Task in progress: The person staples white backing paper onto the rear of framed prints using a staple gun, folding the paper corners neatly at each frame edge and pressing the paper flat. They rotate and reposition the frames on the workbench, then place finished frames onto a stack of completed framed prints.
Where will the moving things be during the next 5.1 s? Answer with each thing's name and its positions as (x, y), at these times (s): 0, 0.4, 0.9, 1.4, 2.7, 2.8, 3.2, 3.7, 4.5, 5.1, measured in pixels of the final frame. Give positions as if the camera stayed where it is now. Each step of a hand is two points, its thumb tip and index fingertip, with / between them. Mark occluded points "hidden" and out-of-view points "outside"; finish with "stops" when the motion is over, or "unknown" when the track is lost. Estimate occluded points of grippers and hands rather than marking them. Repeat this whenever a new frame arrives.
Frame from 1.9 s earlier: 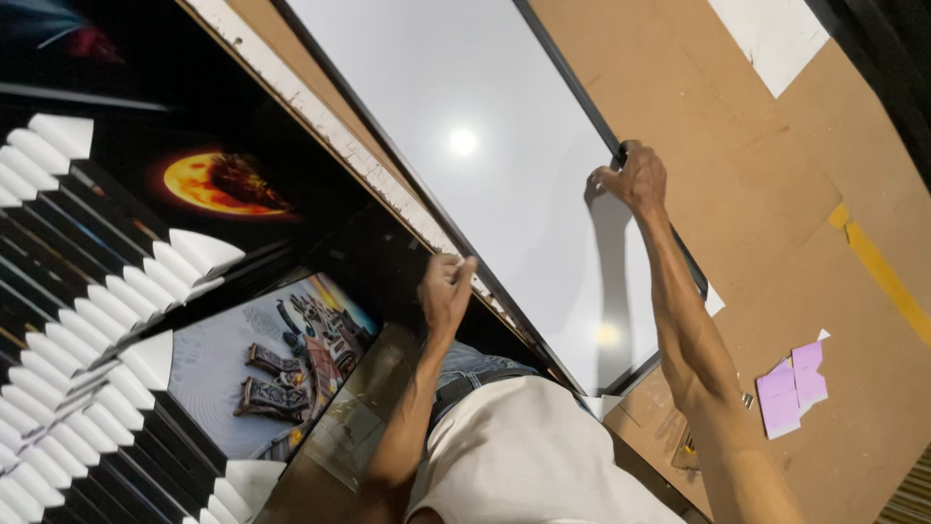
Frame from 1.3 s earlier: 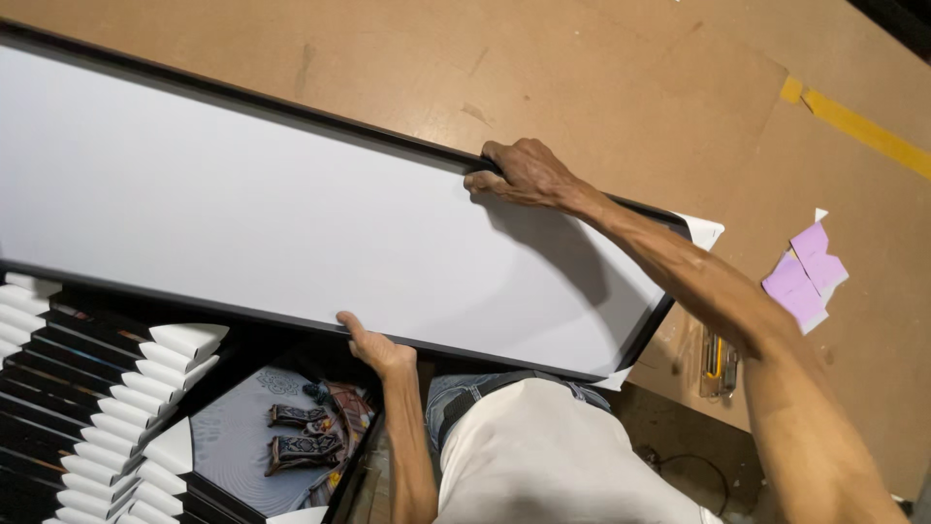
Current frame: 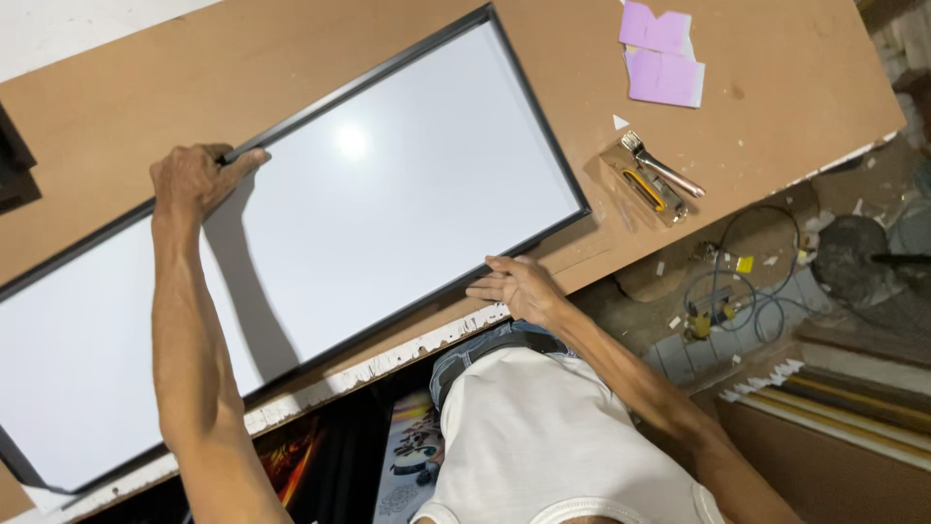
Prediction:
long black-edged picture frame: (284, 259) (292, 266) (319, 252) stops
metal and yellow staple gun: (652, 178) (652, 178) (652, 178) (652, 178) (652, 178) (652, 178) (652, 178) (652, 178) (630, 167) (532, 76)
pink and white paper corner piece: (656, 31) (656, 31) (656, 44) (525, 63) (501, 115) (500, 114) (494, 107) (493, 97) stops
left hand: (272, 159)/(233, 171) (305, 187)/(278, 187) (324, 205)/(312, 202) (501, 50)/(483, 55) (476, 130)/(476, 109) (480, 132)/(478, 110) (489, 126)/(486, 103) (525, 119)/(491, 100) (501, 120)/(481, 106) (509, 123)/(499, 114)
right hand: (493, 257)/(486, 266) (632, 157)/(633, 138) (664, 78)/(672, 33) (550, 64)/(551, 50) (502, 144)/(506, 136) (501, 138)/(502, 129) (514, 132)/(494, 109) (511, 98)/(509, 98) (645, 184)/(648, 181) (575, 76)/(561, 70)

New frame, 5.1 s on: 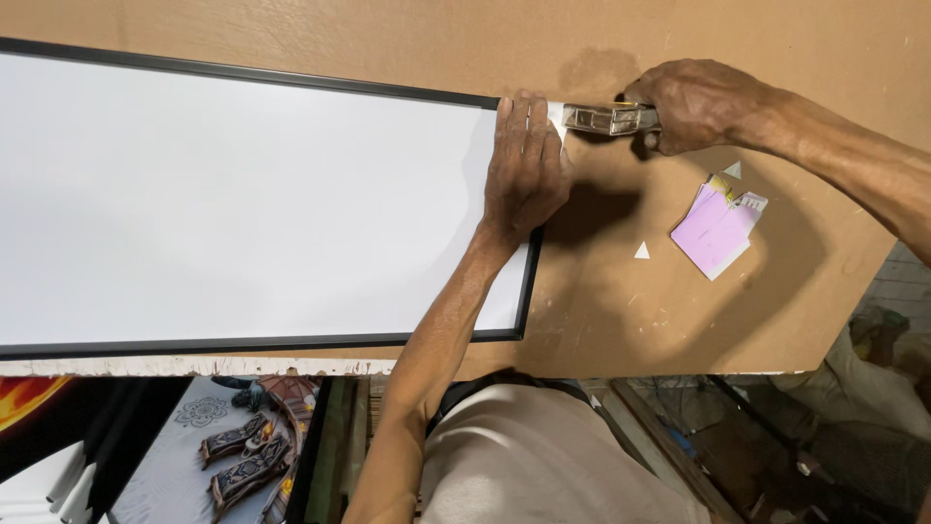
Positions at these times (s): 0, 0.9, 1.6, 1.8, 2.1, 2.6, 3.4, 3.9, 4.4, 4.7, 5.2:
metal and yellow staple gun: (614, 119) (680, 143) (685, 218) stops
pink and white paper corner piece: (716, 231) (716, 231) (696, 221) (698, 220) (701, 213) (722, 239) (557, 356) (519, 326) (517, 318) stops
left hand: (549, 147)/(546, 126) (539, 143)/(523, 108) (522, 332)/(525, 324) (534, 339)/(538, 334) (530, 351)/(531, 347) (506, 381)/(507, 379) (525, 380)/(529, 372) (488, 347)/(490, 330) (482, 332)/(482, 317) (476, 321)/(477, 309) (477, 326)/(481, 316)
right hand: (652, 144)/(644, 122) (689, 136)/(704, 112) (693, 239)/(721, 216) (672, 240)/(715, 206) (665, 237)/(722, 205) (696, 245)/(720, 238) (567, 313)/(562, 296) (544, 297)/(538, 281) (540, 289)/(540, 279) (531, 279)/(530, 268) (527, 280)/(528, 266)

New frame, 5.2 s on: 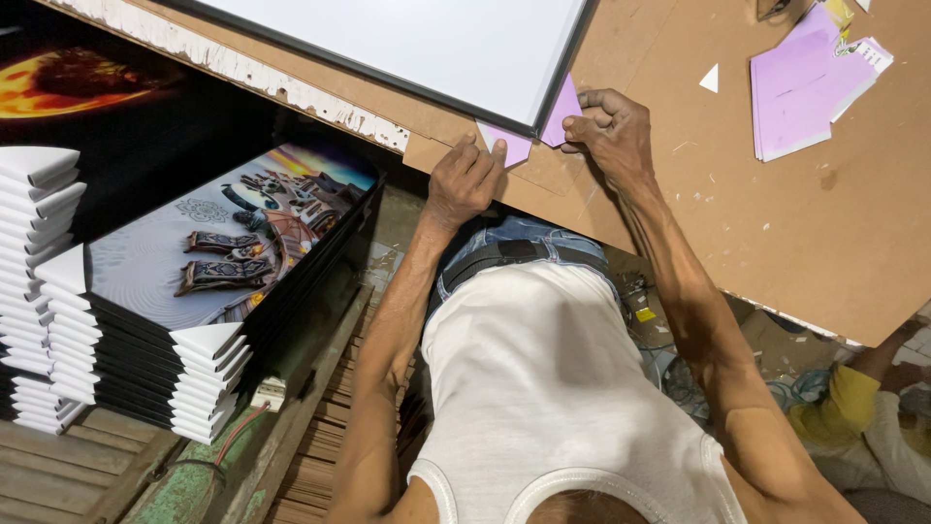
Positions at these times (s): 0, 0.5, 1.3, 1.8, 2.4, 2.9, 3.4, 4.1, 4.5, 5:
metal and yellow staple gun: (775, 9) (775, 9) (775, 9) (775, 9) (775, 9) (775, 9) (671, 99) (562, 194) (567, 194) (665, 134)
pink and white paper corner piece: (538, 134) (537, 132) (536, 135) (539, 124) (539, 135) (533, 156) (531, 153) (549, 170) (552, 174) (556, 156)
left hand: (496, 159)/(502, 139) (496, 153)/(502, 139) (503, 153)/(506, 138) (521, 134)/(515, 134) (525, 147)/(527, 134) (504, 170)/(521, 168) (508, 166)/(521, 163) (525, 188)/(544, 177) (525, 181)/(549, 179) (530, 159)/(552, 151)
right hand: (565, 118)/(570, 108) (566, 121)/(567, 96) (561, 120)/(554, 88) (547, 113)/(553, 106) (539, 156)/(543, 153) (648, 131)/(665, 118) unknown

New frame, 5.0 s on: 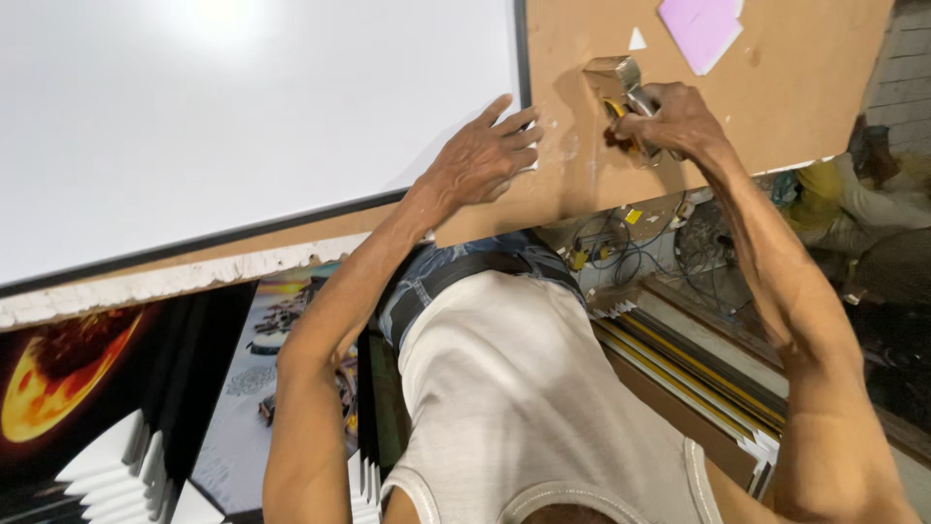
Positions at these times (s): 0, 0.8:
long black-edged picture frame: (240, 116) (297, 21)
metal and yellow staple gun: (623, 102) (613, 186)
pink and white paper corner piece: (529, 157) (570, 88)
left hand: (509, 171)/(524, 156) (572, 155)/(534, 147)
right hand: (621, 132)/(640, 120) outside

